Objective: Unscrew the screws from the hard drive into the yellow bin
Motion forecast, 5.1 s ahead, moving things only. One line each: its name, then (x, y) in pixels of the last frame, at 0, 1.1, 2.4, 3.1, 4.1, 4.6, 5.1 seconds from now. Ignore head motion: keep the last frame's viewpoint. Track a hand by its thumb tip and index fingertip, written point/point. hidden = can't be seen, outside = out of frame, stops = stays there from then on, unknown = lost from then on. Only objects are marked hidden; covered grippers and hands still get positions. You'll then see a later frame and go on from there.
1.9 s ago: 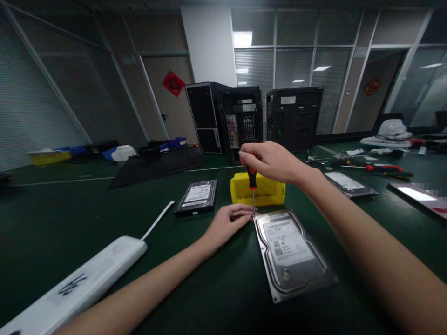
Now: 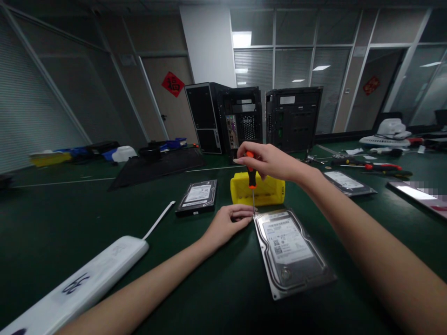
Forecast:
orange and black screwdriver: (252, 183) (250, 183) (252, 184) (249, 182) (251, 183) (251, 183) (270, 166)
left hand: (254, 219)/(257, 211) (254, 220)/(258, 212) (254, 219)/(258, 213) (255, 218)/(259, 213) (254, 214)/(255, 208) (256, 216)/(256, 208) (260, 206)/(261, 199)
right hand: (238, 163)/(240, 164) (239, 161)/(243, 162) (237, 161)/(250, 166) (246, 145)/(237, 157) (245, 154)/(242, 153) (246, 154)/(242, 154) (271, 133)/(267, 134)

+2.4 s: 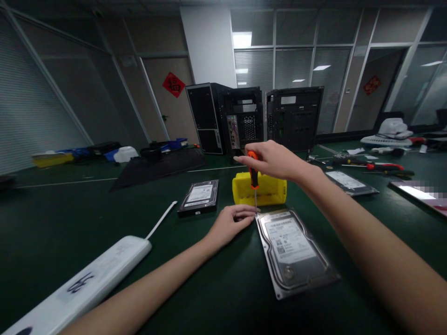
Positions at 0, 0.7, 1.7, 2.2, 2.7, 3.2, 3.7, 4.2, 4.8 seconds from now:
orange and black screwdriver: (255, 183) (251, 182) (254, 183) (254, 183) (273, 166) (312, 157) (310, 161) (309, 165) (309, 167)
left hand: (257, 218)/(260, 212) (257, 217)/(261, 212) (256, 213)/(257, 208) (258, 215)/(258, 207) (262, 205)/(263, 198) (264, 192)/(264, 190) (269, 191)/(267, 192) (257, 190)/(257, 194) (255, 192)/(255, 195)
right hand: (239, 161)/(252, 165) (248, 145)/(240, 157) (248, 154)/(245, 153) (249, 153)/(244, 154) (274, 133)/(270, 134) (316, 122)/(310, 122) (304, 129)/(297, 128) (301, 132)/(295, 132) (298, 135)/(292, 136)

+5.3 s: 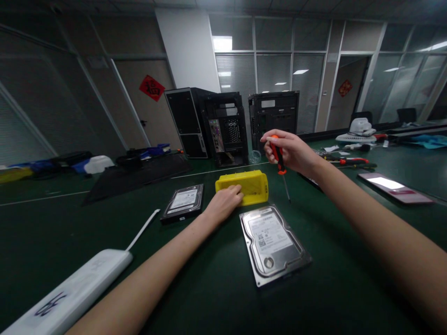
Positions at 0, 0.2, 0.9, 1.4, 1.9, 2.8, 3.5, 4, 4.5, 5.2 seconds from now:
orange and black screwdriver: (281, 168) (282, 168) (280, 170) (280, 171) (280, 173) (279, 174) (281, 174) (279, 174) (279, 176) (277, 178)
left hand: (240, 198)/(239, 200) (239, 206)/(240, 203) (240, 214)/(243, 213) (237, 214)/(242, 213) (238, 215)/(242, 212) (232, 225)/(237, 226) (229, 227)/(231, 225) (232, 210)/(236, 211) (237, 215)/(241, 215) (235, 217)/(241, 217)
right hand: (270, 141)/(265, 142) (271, 140)/(266, 140) (268, 143)/(262, 142) (267, 145)/(261, 144) (266, 146)/(260, 146) (265, 148)/(260, 148) (265, 150)/(259, 149) (263, 152)/(258, 150) stops

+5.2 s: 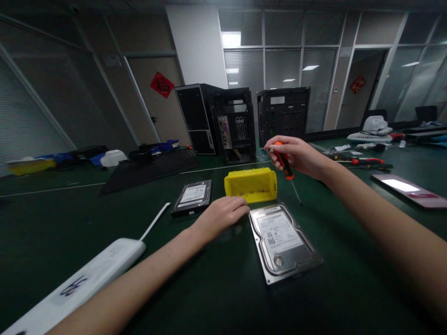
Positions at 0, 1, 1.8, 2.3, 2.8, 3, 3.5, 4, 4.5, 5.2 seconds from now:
orange and black screwdriver: (288, 174) (269, 170) (244, 179) (243, 180) (243, 181) (242, 181) (244, 180) (243, 181) (242, 182) (239, 183)
right hand: (273, 150)/(267, 148) (266, 141)/(262, 137) (235, 160)/(230, 148) (234, 161)/(229, 149) (234, 161)/(229, 149) (231, 163)/(227, 153) (230, 164)/(233, 157) (230, 163)/(233, 157) (233, 154)/(233, 156) (231, 151)/(227, 160)

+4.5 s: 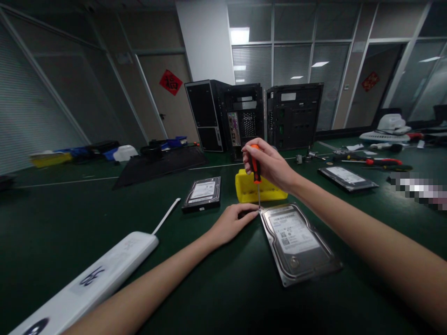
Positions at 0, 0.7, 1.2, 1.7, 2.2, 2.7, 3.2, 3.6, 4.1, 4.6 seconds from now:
right hand: (249, 149)/(249, 150) (247, 146)/(242, 154) (251, 149)/(252, 153) (252, 148)/(240, 144) (251, 149)/(252, 150) (248, 153)/(249, 152) (241, 157)/(243, 153) (245, 156)/(246, 156) (244, 156)/(245, 155) (248, 153)/(245, 151)

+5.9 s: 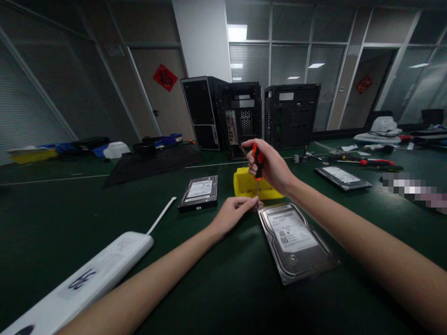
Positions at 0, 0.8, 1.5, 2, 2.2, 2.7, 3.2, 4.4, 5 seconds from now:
orange and black screwdriver: (258, 174) (256, 176) (258, 175) (336, 182) (343, 196) (337, 232) (335, 210) (347, 194) (348, 193)
silver hard drive with white label: (295, 239) (295, 239) (295, 239) (295, 239) (295, 239) (293, 238) (280, 214) (280, 207) (283, 212)
left hand: (258, 200)/(264, 204) (255, 198)/(261, 206) (258, 206)/(264, 207) (264, 217)/(267, 215) (282, 276)/(290, 275) (283, 273)/(287, 268) (290, 218)/(291, 215) (319, 228)/(319, 226) (319, 227)/(318, 229)
right hand: (256, 142)/(248, 147) (252, 143)/(239, 146) (251, 144)/(250, 147) (341, 139)/(332, 146) (353, 158)/(343, 161) (312, 287)/(284, 233) (304, 225)/(291, 198) (321, 187)/(317, 186) (322, 189)/(317, 186)

